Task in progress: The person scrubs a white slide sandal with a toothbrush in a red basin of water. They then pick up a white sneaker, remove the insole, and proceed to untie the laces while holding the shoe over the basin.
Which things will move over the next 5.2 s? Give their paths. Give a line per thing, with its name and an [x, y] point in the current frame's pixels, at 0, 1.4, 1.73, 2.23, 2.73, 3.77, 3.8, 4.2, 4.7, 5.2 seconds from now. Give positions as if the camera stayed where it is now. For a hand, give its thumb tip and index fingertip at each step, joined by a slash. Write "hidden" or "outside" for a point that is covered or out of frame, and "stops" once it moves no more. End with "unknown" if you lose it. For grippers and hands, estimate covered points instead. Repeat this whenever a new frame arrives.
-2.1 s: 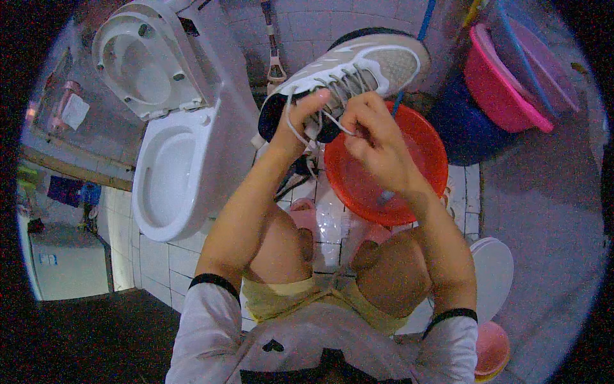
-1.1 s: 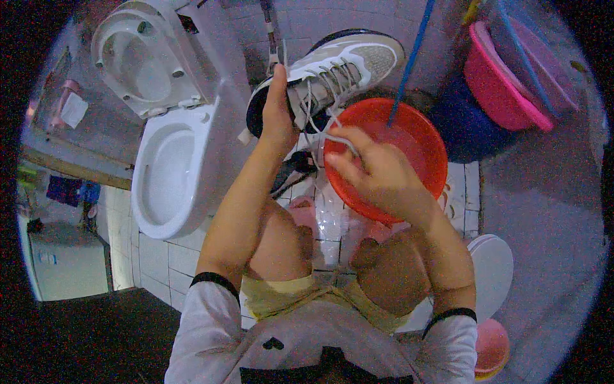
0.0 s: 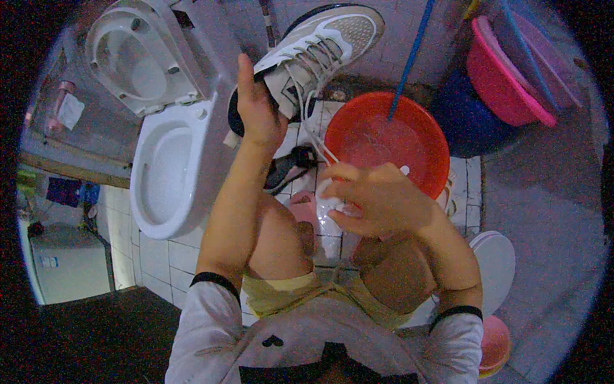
white and grey sneaker: [307, 62] [337, 75] [324, 66] [329, 69] [309, 65] [337, 83] [338, 85] [338, 80] [349, 96] [326, 86]
white shoelace: [313, 134] [349, 96] [364, 96] [338, 88] [394, 88] [364, 97] [365, 98] [387, 88] [348, 137] [399, 103]
left hand: [236, 59]/[288, 47] [281, 74]/[311, 61] [268, 68]/[295, 55] [269, 66]/[302, 55] [248, 62]/[277, 54] [317, 84]/[337, 96] [320, 87]/[341, 101] [297, 79]/[306, 72] [346, 112]/[351, 118] [305, 90]/[306, 75]
right hand: [340, 213]/[338, 200] [344, 118]/[343, 122] [397, 112]/[396, 126] [337, 118]/[347, 116] [497, 125]/[483, 133] [371, 109]/[383, 92] [367, 107]/[380, 90] [433, 89]/[422, 89] [359, 110]/[371, 106] [496, 102]/[489, 110]

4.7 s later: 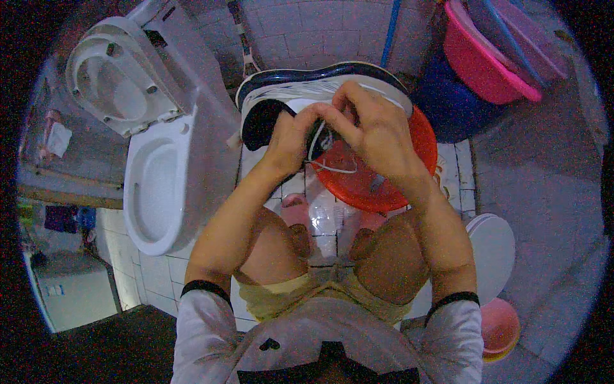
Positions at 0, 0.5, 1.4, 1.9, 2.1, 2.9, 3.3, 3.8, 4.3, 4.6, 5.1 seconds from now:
white and grey sneaker: [321, 96] [299, 88] [321, 90] [333, 98] [329, 117] [326, 111] [300, 95] [322, 107] [310, 101] [362, 116] [351, 110]
white shoelace: [321, 139] [370, 97] [337, 116] [341, 117] [345, 147] [337, 136] [323, 108] [329, 134] [311, 143] [351, 152] [353, 146]
left hand: [319, 113]/[326, 118] [277, 94]/[278, 79] [302, 100]/[318, 107] [293, 110]/[297, 96] [328, 137]/[325, 134] [324, 114]/[326, 113] [297, 99]/[299, 90] [305, 104]/[315, 107] [247, 100]/[267, 93] [293, 115]/[313, 104] [300, 104]/[321, 112]
right hand: [330, 110]/[343, 104] [478, 83]/[470, 92] [340, 104]/[343, 90] [363, 132]/[368, 133] [353, 137]/[370, 138] [342, 112]/[351, 122] [372, 107]/[369, 126] [392, 105]/[383, 121] [340, 189]/[342, 173] [357, 160]/[365, 153] [363, 150]/[366, 145]

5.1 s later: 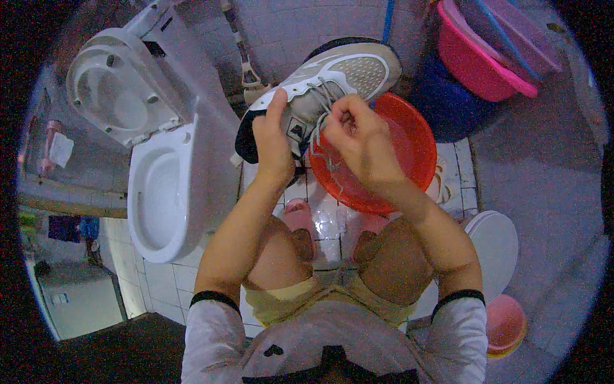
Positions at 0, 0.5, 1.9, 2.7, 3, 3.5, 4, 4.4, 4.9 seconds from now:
white and grey sneaker: [319, 93] [315, 94] [315, 99] [312, 96] [330, 102] [342, 116] [343, 107] [346, 118] [337, 111]
white shoelace: [322, 117] [327, 110] [342, 118] [331, 117] [343, 122] [357, 142] [360, 124] [360, 144] [368, 131]
left hand: [279, 93]/[297, 100] [281, 93]/[296, 105] [266, 95]/[286, 95] [271, 93]/[286, 98] [307, 105]/[316, 109] [318, 102]/[327, 115] [306, 97]/[320, 107] [335, 115]/[339, 126] [322, 108]/[324, 124]
right hand: [329, 118]/[334, 116] [339, 122]/[336, 114] [383, 125]/[374, 127] [358, 143]/[364, 135] [353, 120]/[360, 110] [373, 131]/[385, 125] [394, 126]/[394, 120] [374, 125]/[382, 120] [393, 108]/[402, 86]

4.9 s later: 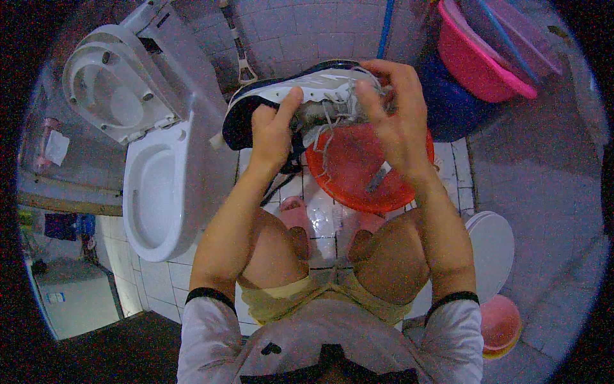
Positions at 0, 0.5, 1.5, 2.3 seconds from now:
white and grey sneaker: [312, 98] [314, 101] [299, 98] [305, 90]
white shoelace: [338, 113] [342, 111] [368, 132] [316, 110]
left hand: [296, 95]/[300, 112] [288, 86]/[295, 105] [274, 85]/[279, 107] [265, 89]/[276, 91]
right hand: [362, 88]/[371, 66] [386, 80]/[392, 71] [485, 81]/[470, 78] [321, 113]/[326, 104]

